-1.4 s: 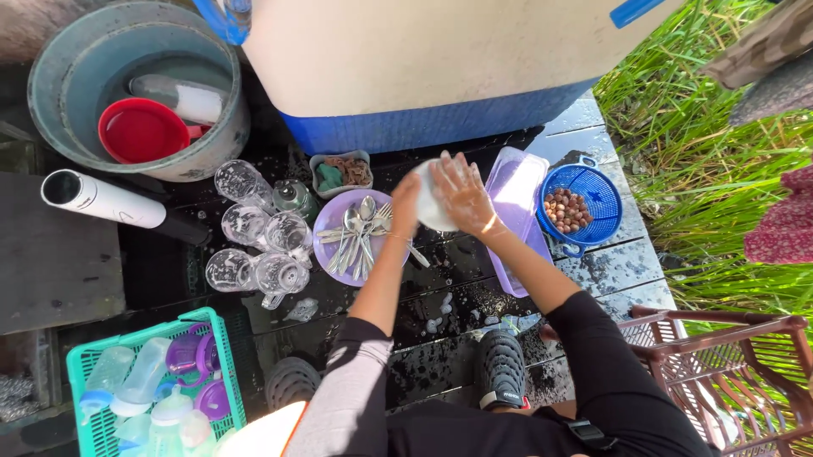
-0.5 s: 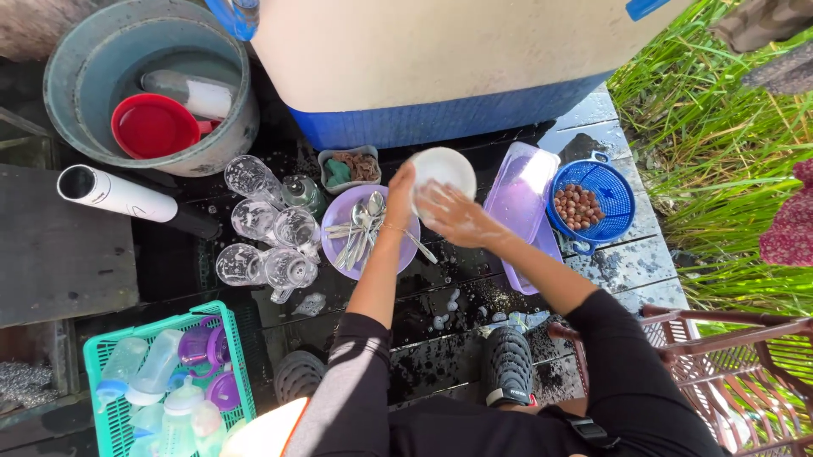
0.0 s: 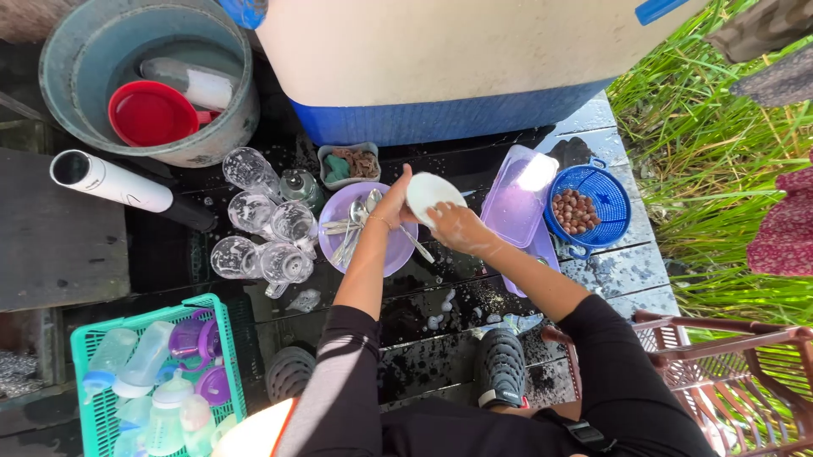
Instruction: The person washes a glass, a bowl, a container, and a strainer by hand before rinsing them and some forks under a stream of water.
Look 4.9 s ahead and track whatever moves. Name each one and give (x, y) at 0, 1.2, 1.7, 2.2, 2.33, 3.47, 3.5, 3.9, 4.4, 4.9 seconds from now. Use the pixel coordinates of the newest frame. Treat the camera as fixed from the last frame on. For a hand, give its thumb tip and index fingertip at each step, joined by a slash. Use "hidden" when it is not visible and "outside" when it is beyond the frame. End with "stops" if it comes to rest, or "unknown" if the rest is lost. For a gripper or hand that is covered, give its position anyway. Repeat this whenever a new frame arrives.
small white bowl: (434, 199) (453, 192) (417, 214) (386, 232) (381, 231) stops
purple plastic lid: (520, 194) (520, 194) (527, 193) (519, 185) (500, 165) (467, 229) (467, 223) (468, 219) (471, 205) (433, 167)
soapy dish scrubber: (445, 218) (444, 201) (496, 210) (491, 180) (489, 165) (479, 170) (474, 177) (485, 170) (484, 175) (479, 174)
left hand: (409, 164)/(430, 174) (423, 171)/(431, 179) (420, 207)/(412, 207) (424, 224)/(417, 212) (425, 219)/(415, 204) (444, 254)/(460, 201) (444, 249)/(456, 197) (444, 250)/(458, 192) (443, 244)/(459, 185) (412, 194)/(415, 167)
right hand: (432, 233)/(431, 208) (433, 206)/(426, 193) (481, 229)/(487, 205) (496, 180)/(493, 166) (493, 166)/(493, 142) (475, 179)/(480, 159) (472, 184)/(477, 164) (481, 168)/(484, 150) (474, 175)/(484, 156) (472, 175)/(482, 164)

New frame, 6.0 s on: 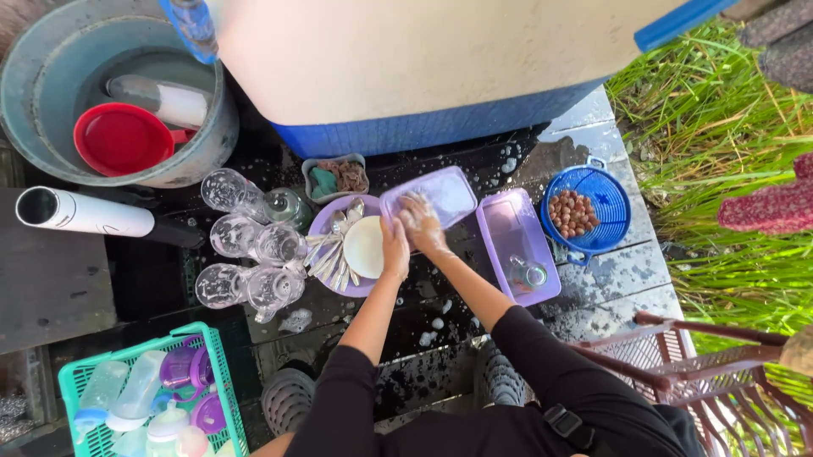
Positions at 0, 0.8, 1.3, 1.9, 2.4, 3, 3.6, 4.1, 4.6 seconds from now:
purple plastic lid: (431, 203) (432, 215) (428, 215) (421, 215) (419, 217) (429, 214) (398, 189) (459, 199) (459, 199)
soapy dish scrubber: (413, 211) (402, 220) (402, 212) (452, 200) (451, 200) (402, 220) (457, 225) (455, 266) (452, 249)
metal fork: (431, 253) (431, 253) (431, 253) (431, 253) (431, 253) (431, 253) (431, 253) (427, 250) (378, 215)
left hand: (397, 219)/(386, 209) (396, 224)/(395, 214) (392, 228)/(388, 219) (392, 227)/(392, 219) (392, 229)/(390, 221) (394, 228)/(391, 216) (368, 194)/(367, 193) (416, 228)/(403, 214) (351, 229)/(353, 209)
right hand: (406, 210)/(403, 195) (412, 201)/(414, 189) (406, 212)/(402, 192) (426, 197)/(430, 194) (446, 193)/(439, 196) (419, 224)/(419, 209) (449, 217)/(469, 218) (435, 254)/(447, 255) (429, 238)/(442, 233)

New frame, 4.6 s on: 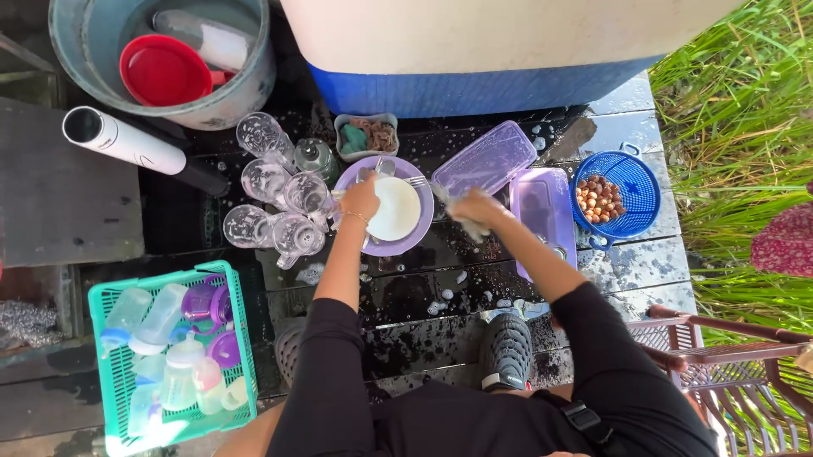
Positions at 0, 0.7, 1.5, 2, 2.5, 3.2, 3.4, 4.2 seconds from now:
soapy dish scrubber: (471, 223) (555, 203) (494, 188) (460, 208) (458, 212) (450, 209) (437, 218) (442, 230)
small clear glass: (553, 253) (553, 253) (471, 210) (439, 219) (449, 198) (440, 209) (428, 216) (428, 243)
left hand: (371, 193)/(375, 173) (380, 196)/(381, 182) (459, 194)/(472, 194) (439, 194)/(447, 195) (438, 182)/(453, 192) (442, 189)/(442, 185) (429, 186)/(439, 198) (435, 204)/(454, 194)
right hand: (450, 211)/(464, 207) (538, 218)/(543, 204) (485, 191)/(488, 179) (453, 199)/(453, 200) (438, 221)/(445, 211) (428, 217)/(434, 206) (415, 238)/(420, 212) (426, 221)/(424, 214)

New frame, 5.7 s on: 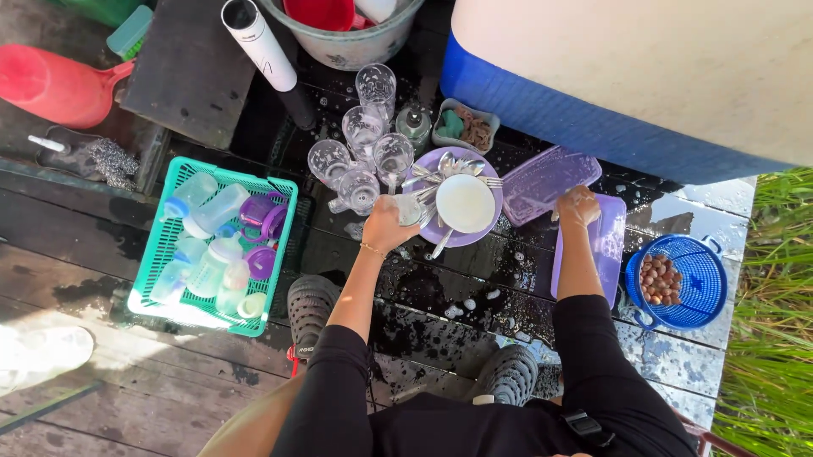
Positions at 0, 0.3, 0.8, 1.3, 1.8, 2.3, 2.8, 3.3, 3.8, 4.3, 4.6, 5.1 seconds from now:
purple rectangular container: (591, 249) (596, 247) (575, 190) (581, 197) (572, 248) (550, 251) (550, 250) (553, 252) (584, 223) (584, 216) (595, 211) (594, 211)
soapy dish scrubber: (574, 207) (581, 205) (607, 162) (651, 214) (562, 236) (557, 240) (536, 246) (538, 251) (565, 220) (618, 208) (535, 232) (555, 220)
small clear glass: (405, 209) (394, 221) (377, 225) (394, 223) stops
left hand: (418, 228)/(399, 216) (410, 234)/(391, 225) (412, 225)/(404, 202) (539, 249)/(545, 201) (523, 257)/(543, 228) (504, 256)/(520, 234) (500, 254)/(518, 232) (503, 258)/(522, 236) (522, 236)/(542, 209) (515, 224)/(546, 199) stops
right hand: (572, 190)/(575, 201) (575, 192)/(576, 198) (600, 163)/(610, 159) (665, 193)/(662, 191) (548, 233)/(555, 226) (551, 239)/(559, 227) (538, 249)/(541, 239) (533, 250)/(536, 238) (567, 215)/(575, 206) (594, 206)/(613, 206) (537, 225)/(545, 225) (541, 220)/(547, 209)

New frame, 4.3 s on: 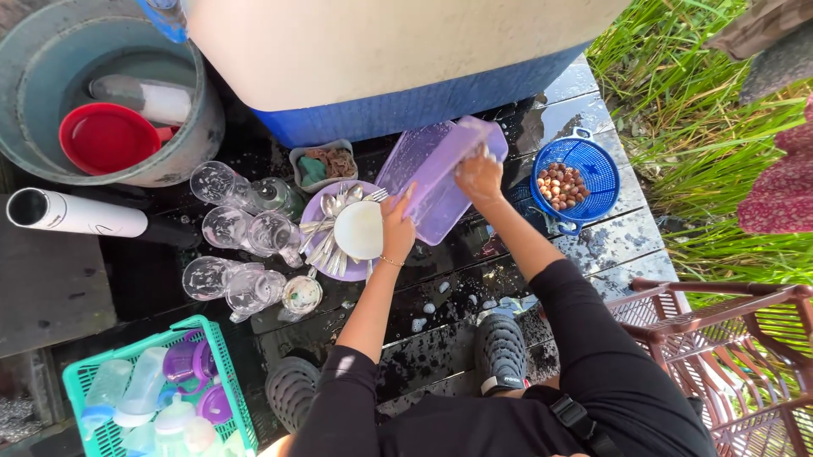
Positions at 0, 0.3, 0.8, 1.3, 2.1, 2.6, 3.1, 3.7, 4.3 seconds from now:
purple rectangular container: (452, 179) (456, 170) (457, 170) (447, 178) (425, 200) (415, 198) (435, 223) (442, 229) (432, 219)
soapy dish scrubber: (475, 155) (425, 217) (438, 193) (404, 216) (478, 159) (416, 213) (464, 174) (421, 178) (423, 205)
left hand: (404, 221)/(413, 186) (402, 220)/(407, 183) (406, 221)/(411, 186) (389, 206)/(401, 177) (352, 164)/(387, 157) (345, 169)/(364, 160) (397, 173)/(410, 194) (416, 185)/(416, 173) (392, 173)/(399, 171)
right hand: (456, 165)/(470, 155) (422, 210)/(429, 205) (427, 200)/(426, 188) (402, 235)/(395, 212) (464, 135)/(471, 148) (412, 211)/(413, 198) (448, 158)/(446, 151) (410, 187)/(409, 172) (416, 208)/(403, 193)

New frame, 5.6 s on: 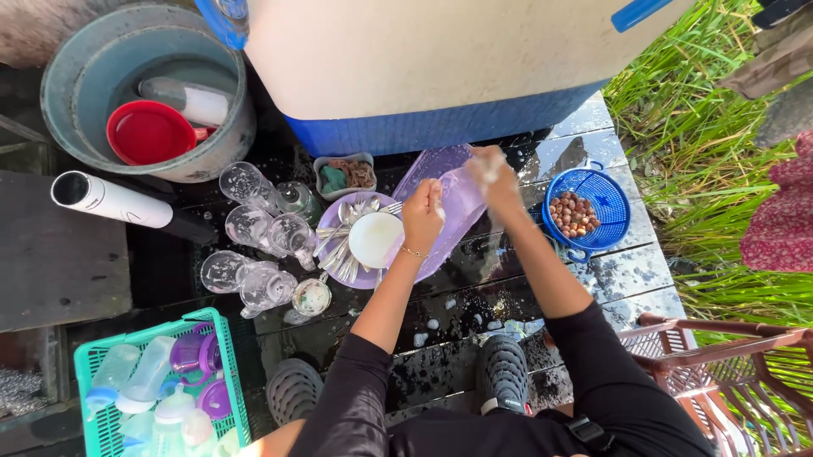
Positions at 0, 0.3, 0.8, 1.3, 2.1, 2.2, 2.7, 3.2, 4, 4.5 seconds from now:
purple rectangular container: (446, 220) (448, 208) (460, 195) (449, 198) (441, 199) (444, 202) (446, 205) (450, 203) (455, 174) (435, 185)
soapy dish scrubber: (486, 168) (500, 171) (473, 167) (469, 171) (488, 168) (488, 167) (476, 178) (462, 186) (526, 155) (462, 184)
left hand: (438, 185)/(440, 188) (414, 180)/(421, 191) (428, 183)/(421, 186) (424, 195)/(412, 204) (414, 198)/(400, 207) (424, 201)/(407, 208) (427, 204)/(414, 207) (432, 205)/(416, 214) (393, 187)/(390, 180) (407, 208)/(407, 175)
right hand: (465, 165)/(469, 161) (471, 148)/(468, 149) (462, 159)/(463, 156) (461, 166)/(456, 163) (478, 166)/(477, 153) (475, 171)/(474, 159) (469, 176)/(468, 165) (457, 188)/(446, 177) (514, 144)/(516, 150) (450, 179)/(450, 181)

